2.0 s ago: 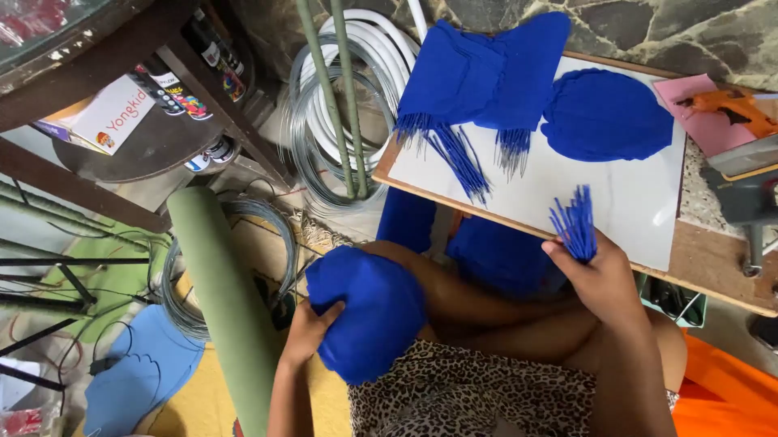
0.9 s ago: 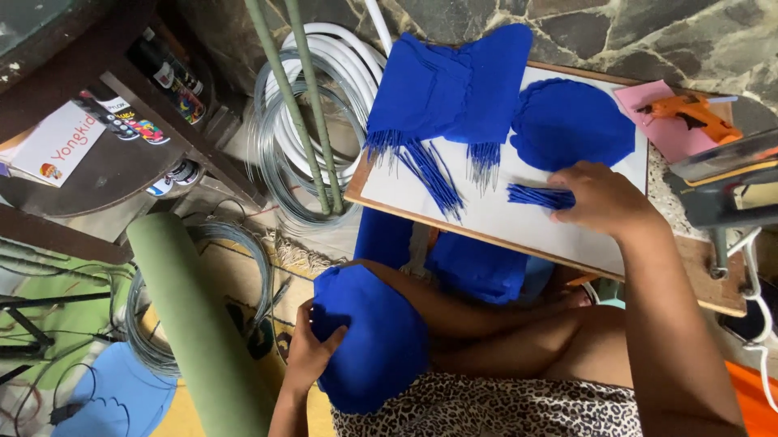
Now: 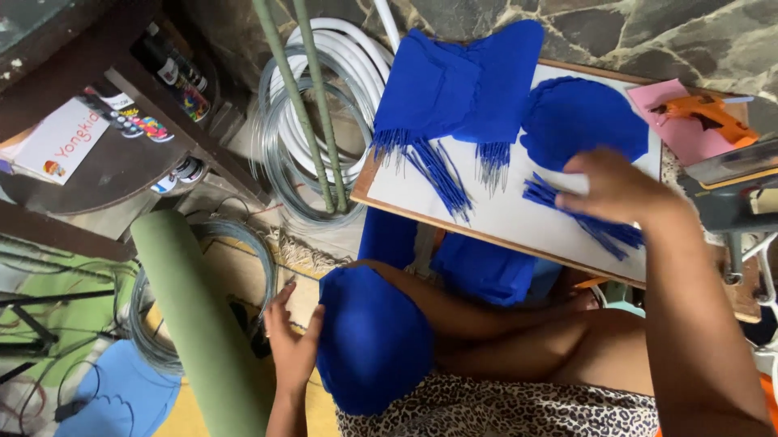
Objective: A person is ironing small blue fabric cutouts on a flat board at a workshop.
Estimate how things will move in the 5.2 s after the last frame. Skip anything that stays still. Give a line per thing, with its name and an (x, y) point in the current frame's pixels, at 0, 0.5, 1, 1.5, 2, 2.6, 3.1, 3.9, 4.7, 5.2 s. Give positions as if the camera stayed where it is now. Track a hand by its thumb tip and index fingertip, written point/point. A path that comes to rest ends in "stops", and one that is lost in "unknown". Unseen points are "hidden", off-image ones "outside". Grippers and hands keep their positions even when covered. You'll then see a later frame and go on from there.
stack of small blue fabric petals: (583, 123) (574, 127) (574, 124) (567, 122) (547, 263) (566, 303) (566, 296) (557, 294) (573, 295) (572, 295)
left hand: (322, 312)/(295, 287) (313, 306)/(308, 286) (332, 299)/(331, 278) (487, 275)/(476, 210) (507, 262)/(492, 241) (518, 303)/(523, 287) (519, 304)/(531, 291) (514, 296)/(528, 303) (538, 315)/(556, 308) (534, 312)/(552, 299)
right hand: (566, 201)/(573, 174) (577, 121)/(603, 87) (576, 121)/(597, 93) (582, 134)/(618, 71) (590, 265)/(624, 249) (643, 298)/(649, 291) (634, 288)/(638, 291) (539, 323)/(539, 307) (606, 296)/(608, 294) (557, 310)/(548, 302)

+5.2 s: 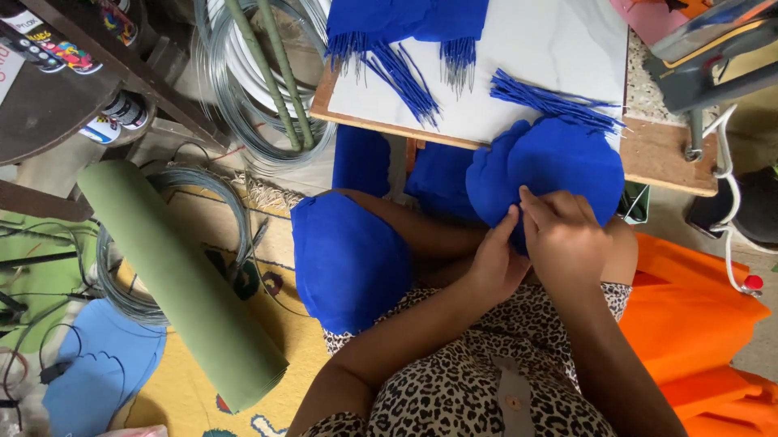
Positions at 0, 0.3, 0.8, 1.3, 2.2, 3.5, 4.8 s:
left hand: (511, 207)/(529, 196) (498, 209)/(521, 203) (495, 208)/(525, 199) (509, 210)/(536, 205) (501, 204)/(528, 197) (516, 219)/(535, 210) (516, 218)/(527, 215)
right hand: (533, 201)/(524, 195) (513, 218)/(523, 195) (667, 179)/(664, 151) (554, 256)/(539, 186) (540, 223)/(534, 212) (545, 213)/(542, 195) (561, 236)/(545, 220)

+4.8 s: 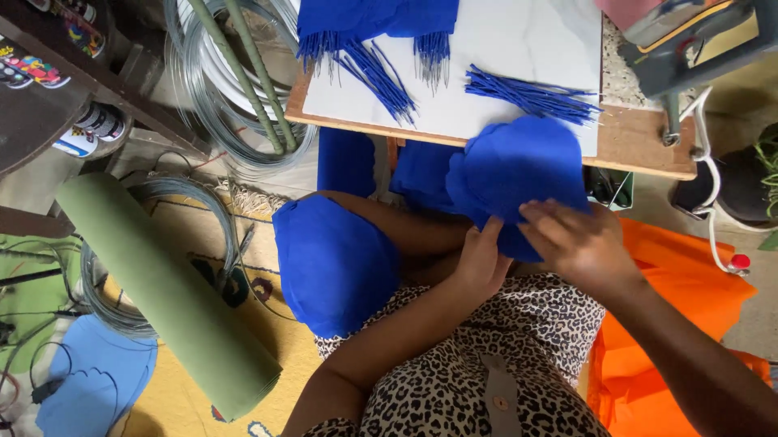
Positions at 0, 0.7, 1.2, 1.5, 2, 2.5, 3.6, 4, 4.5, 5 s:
bundle of short blue wires: (382, 81) (382, 81) (382, 81) (382, 81) (382, 81) (382, 81) (382, 81) (387, 54) (377, 63) (373, 65)
stack of small blue fabric petals: (517, 180) (535, 199) (535, 200) (532, 196) (530, 218) (544, 236) (342, 205) (347, 219) (362, 205) (354, 207)
left hand: (500, 216)/(511, 211) (511, 218)/(518, 210) (507, 220)/(518, 220) (507, 218)/(522, 215) (510, 225)/(525, 213) (513, 227)/(530, 230) (315, 214)/(320, 223) (315, 217)/(323, 228) (330, 216)/(348, 210) (322, 219)/(340, 207)
right hand: (544, 232)/(528, 216) (623, 171)/(634, 149) (561, 252)/(542, 235) (545, 258)/(534, 238) (595, 231)/(573, 206) (710, 200)/(696, 167) (365, 92)/(384, 52) (386, 72)/(400, 61) (384, 79)/(402, 52) (379, 80)/(400, 66)

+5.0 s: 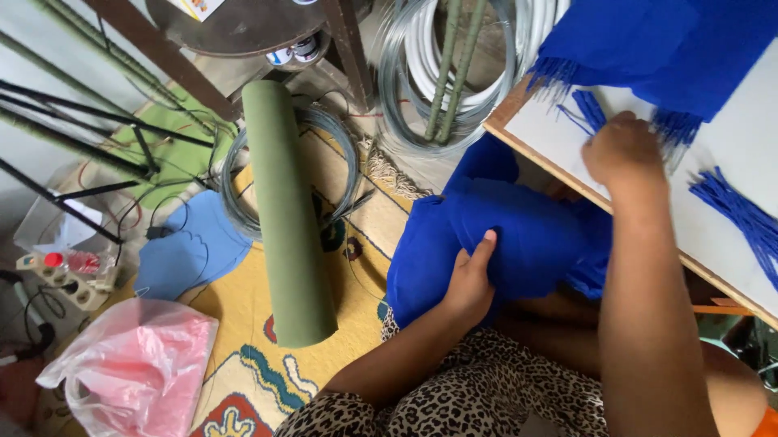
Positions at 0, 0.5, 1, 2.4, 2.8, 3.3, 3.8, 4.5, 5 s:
bundle of long blue wires: (744, 218) (744, 218) (744, 218) (744, 218) (744, 218) (744, 218) (744, 218) (753, 222) outside
bundle of short blue wires: (596, 119) (600, 129) (477, 185) (373, 177) (372, 175) (389, 193) stops
stack of small blue fabric petals: (513, 238) (508, 231) (480, 197) (394, 185) (389, 184) (398, 190) stops
stack of large blue fabric petals: (421, 265) (421, 265) (421, 265) (421, 265) (421, 265) (449, 275) (462, 281) (470, 279) (470, 279)
left hand: (487, 235)/(496, 231) (482, 233)/(499, 223) (472, 217)/(491, 206) (382, 182)/(374, 186) (388, 187)/(361, 186) (416, 250)/(410, 254) (437, 257)/(424, 255) (414, 247)/(412, 236) (409, 242)/(409, 234)
right hand: (599, 137)/(626, 133) (600, 158)/(616, 150) (487, 211)/(495, 176) (480, 176)/(478, 146) (504, 237)/(503, 225) (482, 265)/(495, 260) (576, 256)/(591, 245) (756, 227)/outside outside

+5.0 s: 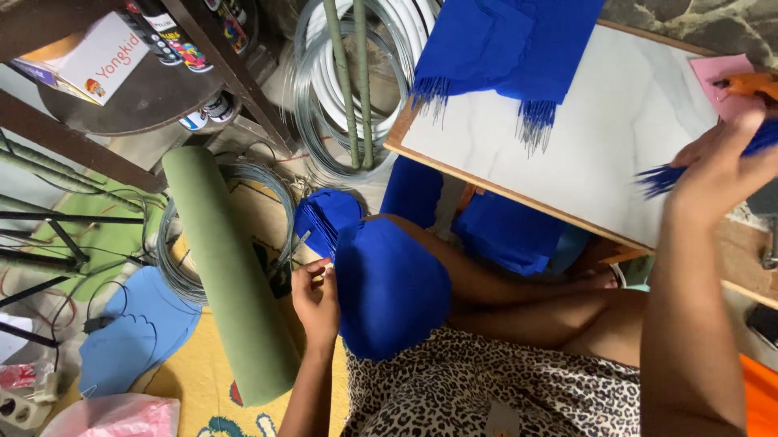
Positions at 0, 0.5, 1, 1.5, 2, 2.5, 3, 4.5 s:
bundle of long blue wires: (711, 158) (541, 45) (485, 65) (493, 78) stops
single blue fabric petal: hidden hidden hidden (385, 249) (454, 204) (604, 225) (604, 229) (591, 232)
grey clothes iron: (775, 187) (775, 187) (775, 187) (775, 187) (775, 187) (775, 187) outside (666, 192)
left hand: (331, 271)/(330, 264) (351, 276)/(337, 268) (360, 279)/(343, 273) (359, 246)/(346, 250) (395, 193)/(382, 175) (552, 203)/(538, 169) (549, 205)/(544, 180) (542, 209)/(539, 180)
right hand: (745, 117)/(719, 136) (525, 39)/(533, 38) (471, 46)/(516, 23) (416, 244)/(407, 210) (517, 203)/(514, 202) outside outside (634, 167)/(699, 154)

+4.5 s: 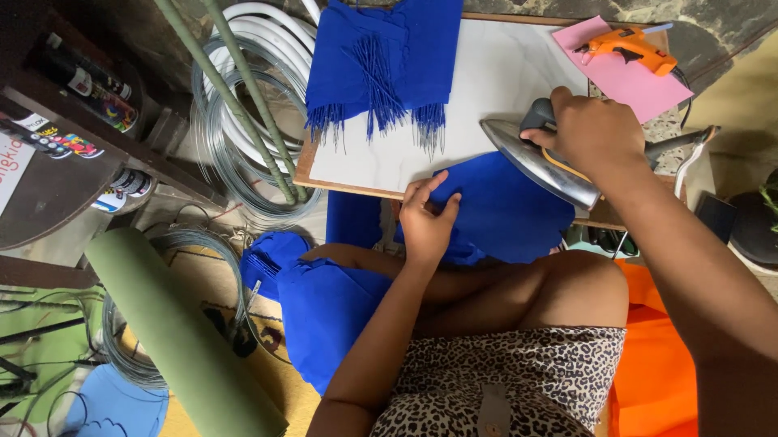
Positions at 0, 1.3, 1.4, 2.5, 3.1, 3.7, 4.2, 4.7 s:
stack of large blue fabric petals: (328, 316) (328, 316) (328, 316) (328, 316) (328, 316) (336, 323) (318, 331) (353, 303)
single blue fabric petal: (504, 209) (520, 204) (519, 203) (489, 201) (365, 244) (383, 240) (416, 267) (538, 81)
grey clothes iron: (553, 155) (710, 77) (704, 78) (712, 71) stops
left hand: (457, 199)/(446, 173) (463, 209)/(449, 187) (463, 209)/(449, 188) (440, 215)/(426, 192) (253, 289)/(241, 279) (324, 326)/(289, 319) (293, 332)/(292, 325) (309, 306)/(311, 302)
right hand: (525, 137)/(574, 111) (749, 75)/(761, 68) (743, 80)/(756, 71) (548, 163)/(546, 153) (415, 224)/(419, 217) (429, 236)/(437, 234) (468, 214)/(464, 206) outside

